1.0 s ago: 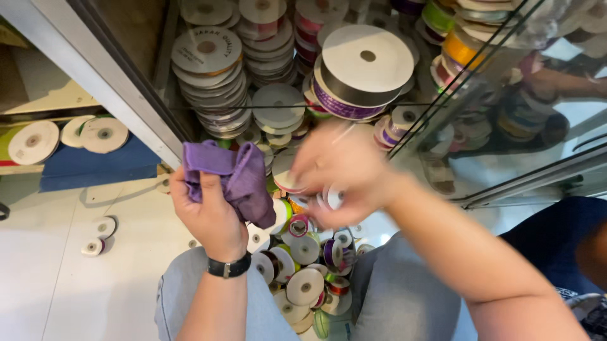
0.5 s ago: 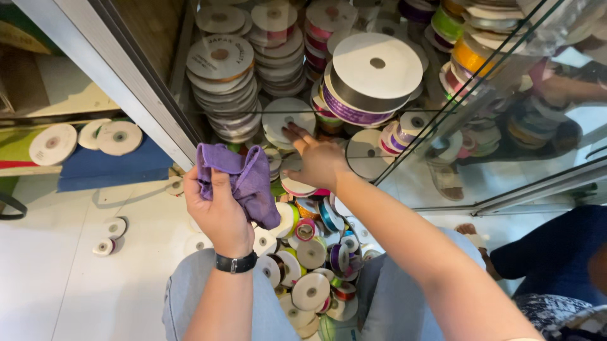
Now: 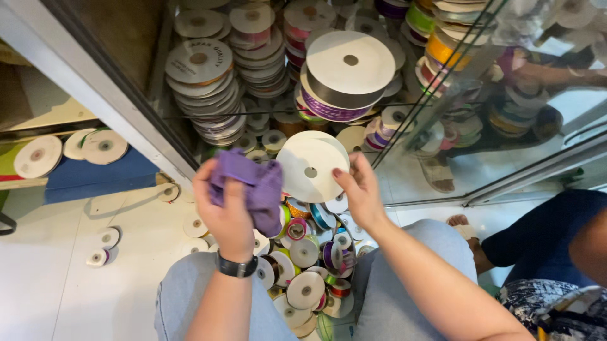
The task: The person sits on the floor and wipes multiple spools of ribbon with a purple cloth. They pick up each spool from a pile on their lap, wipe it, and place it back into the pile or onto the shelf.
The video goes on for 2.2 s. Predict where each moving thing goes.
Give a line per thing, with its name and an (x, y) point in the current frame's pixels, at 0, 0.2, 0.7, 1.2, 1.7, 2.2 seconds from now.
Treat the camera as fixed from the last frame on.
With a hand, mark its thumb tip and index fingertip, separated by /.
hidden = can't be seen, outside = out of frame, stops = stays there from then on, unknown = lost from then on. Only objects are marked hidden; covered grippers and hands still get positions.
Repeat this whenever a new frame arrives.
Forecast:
purple cloth: (250, 188) (300, 199) (306, 203) (303, 199) (298, 200) (269, 207)
white spool of pale green ribbon: (312, 168) (308, 170) (306, 179) (316, 198) (313, 202) (317, 194)
left hand: (239, 179)/(223, 169) (297, 198)/(289, 181) (298, 198)/(299, 186) (289, 194)/(289, 184) (286, 197)/(286, 185) (273, 182)/(275, 170)
right hand: (335, 176)/(335, 167) (331, 191)/(334, 181) (333, 188)/(324, 177) (322, 209)/(312, 191) (322, 207)/(313, 190) (348, 184)/(335, 180)

